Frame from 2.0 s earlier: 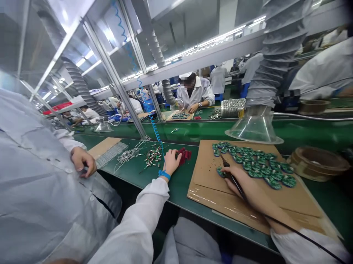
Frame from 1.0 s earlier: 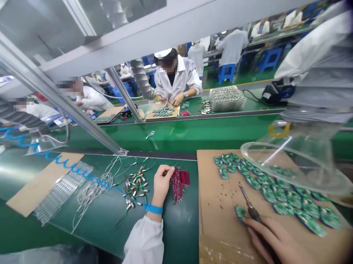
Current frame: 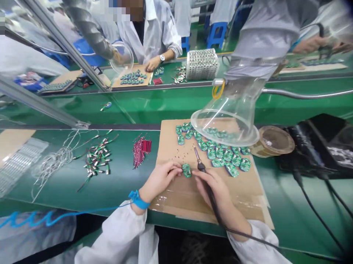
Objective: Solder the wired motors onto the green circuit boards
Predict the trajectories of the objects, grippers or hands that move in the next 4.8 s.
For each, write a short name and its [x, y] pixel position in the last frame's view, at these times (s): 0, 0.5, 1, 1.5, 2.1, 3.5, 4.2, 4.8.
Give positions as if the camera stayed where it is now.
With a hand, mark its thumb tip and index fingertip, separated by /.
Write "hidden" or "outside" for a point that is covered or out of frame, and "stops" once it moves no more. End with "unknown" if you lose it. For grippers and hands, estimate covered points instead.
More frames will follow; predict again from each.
black soldering iron: [204, 176] [223, 172] [221, 176] [219, 179] [217, 181] [217, 180] [223, 168] [190, 165]
short red wire: [180, 168] [180, 173] [182, 175] [184, 176] [183, 176] [183, 175] [183, 173] [176, 167]
left hand: [179, 168]/[182, 169] [178, 174]/[178, 174] [179, 175]/[179, 176] [180, 177]/[180, 179] [180, 175]/[179, 179] [180, 174]/[178, 178] [180, 174]/[179, 178] [105, 156]/[107, 153]
right hand: [197, 178]/[191, 172] [218, 173]/[219, 169] [219, 173]/[218, 174] [214, 176]/[213, 175] [211, 181]/[210, 176] [210, 180]/[210, 176] [222, 170]/[219, 166] [187, 171]/[181, 164]

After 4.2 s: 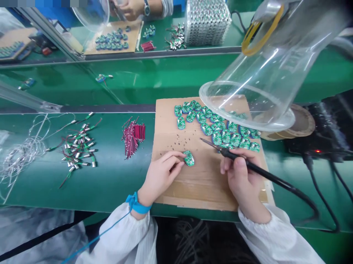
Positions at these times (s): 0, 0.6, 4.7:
black soldering iron: [236, 157] [192, 153] hidden
short red wire: [184, 161] [176, 155] hidden
left hand: [182, 164]/[181, 168] [87, 148]/[89, 144] unknown
right hand: [235, 159]/[231, 154] [189, 158]/[182, 151] unknown

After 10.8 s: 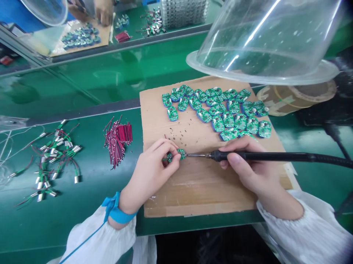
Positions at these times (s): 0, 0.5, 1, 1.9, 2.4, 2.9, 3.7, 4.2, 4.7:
black soldering iron: [231, 156] [236, 153] [244, 144] [271, 155] [220, 152] [192, 148] [236, 152] [241, 159] [232, 160]
small green circuit board: [181, 154] [182, 154] [179, 160] [91, 60] stops
short red wire: hidden hidden hidden hidden hidden [100, 122] [180, 154] [176, 153] [179, 155]
small silver wired motor: [169, 157] [170, 157] [170, 161] [91, 67] stops
left hand: [177, 156]/[177, 159] [177, 157]/[177, 159] [178, 171]/[180, 169] [182, 110]/[184, 102] [105, 122]/[108, 120] [102, 123]/[102, 125] [181, 155]/[179, 158] [175, 155]/[174, 157] [175, 156]/[172, 163]
right hand: [226, 155]/[224, 151] [233, 150]/[230, 149] [243, 143]/[238, 140] [252, 142]/[240, 131] [209, 158]/[205, 151] [189, 154]/[179, 147] [221, 157]/[234, 140] [234, 158]/[235, 153] [222, 160]/[226, 155]

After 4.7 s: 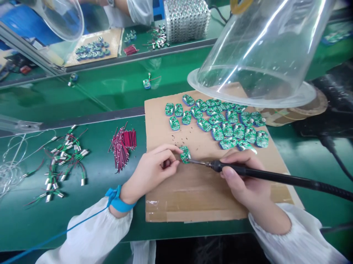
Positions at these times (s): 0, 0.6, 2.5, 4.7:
black soldering iron: [229, 168] [224, 169] [188, 152] [200, 161]
small green circuit board: [185, 154] [185, 153] [175, 157] [183, 155]
short red wire: [180, 161] [180, 159] [173, 141] [173, 141]
left hand: [176, 162]/[173, 169] [176, 161]/[172, 167] [62, 134]/[70, 131] [183, 167]/[176, 171]
right hand: [221, 168]/[224, 163] [216, 169]/[219, 165] [188, 153]/[177, 150] [188, 170]/[187, 167]

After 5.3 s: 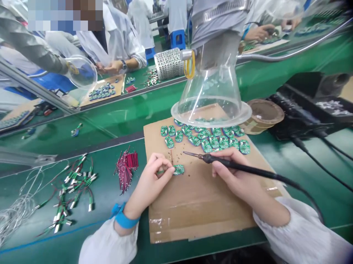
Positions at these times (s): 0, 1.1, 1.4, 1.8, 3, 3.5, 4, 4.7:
small silver wired motor: [163, 170] [170, 171] stops
right hand: [214, 163]/[214, 157] [211, 164]/[213, 167] [211, 163]/[213, 166] [210, 164]/[213, 166] [216, 158]/[218, 164] [214, 160]/[217, 165] stops

